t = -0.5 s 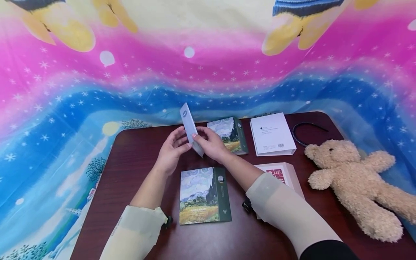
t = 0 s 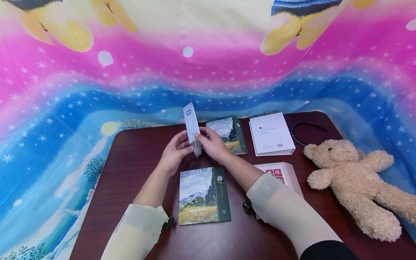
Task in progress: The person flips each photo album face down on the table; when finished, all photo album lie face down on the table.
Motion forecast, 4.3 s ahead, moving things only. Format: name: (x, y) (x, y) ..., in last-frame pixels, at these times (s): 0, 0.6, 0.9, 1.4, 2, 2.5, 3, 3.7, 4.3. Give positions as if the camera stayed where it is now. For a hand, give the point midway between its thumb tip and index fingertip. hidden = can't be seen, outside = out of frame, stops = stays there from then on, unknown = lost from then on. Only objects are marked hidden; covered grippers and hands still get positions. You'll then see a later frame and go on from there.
pale blue photo album with red illustration: (192, 129) (194, 129) (194, 129) (194, 131) (192, 133) (189, 135) (186, 137) (182, 140) (182, 141)
left hand: (192, 139) (193, 144) (193, 146) (192, 149) (188, 150) (184, 152) (175, 154) (169, 155) unknown
right hand: (198, 131) (201, 129) (202, 127) (203, 130) (203, 133) (202, 136) (202, 141) (200, 145) (201, 148)

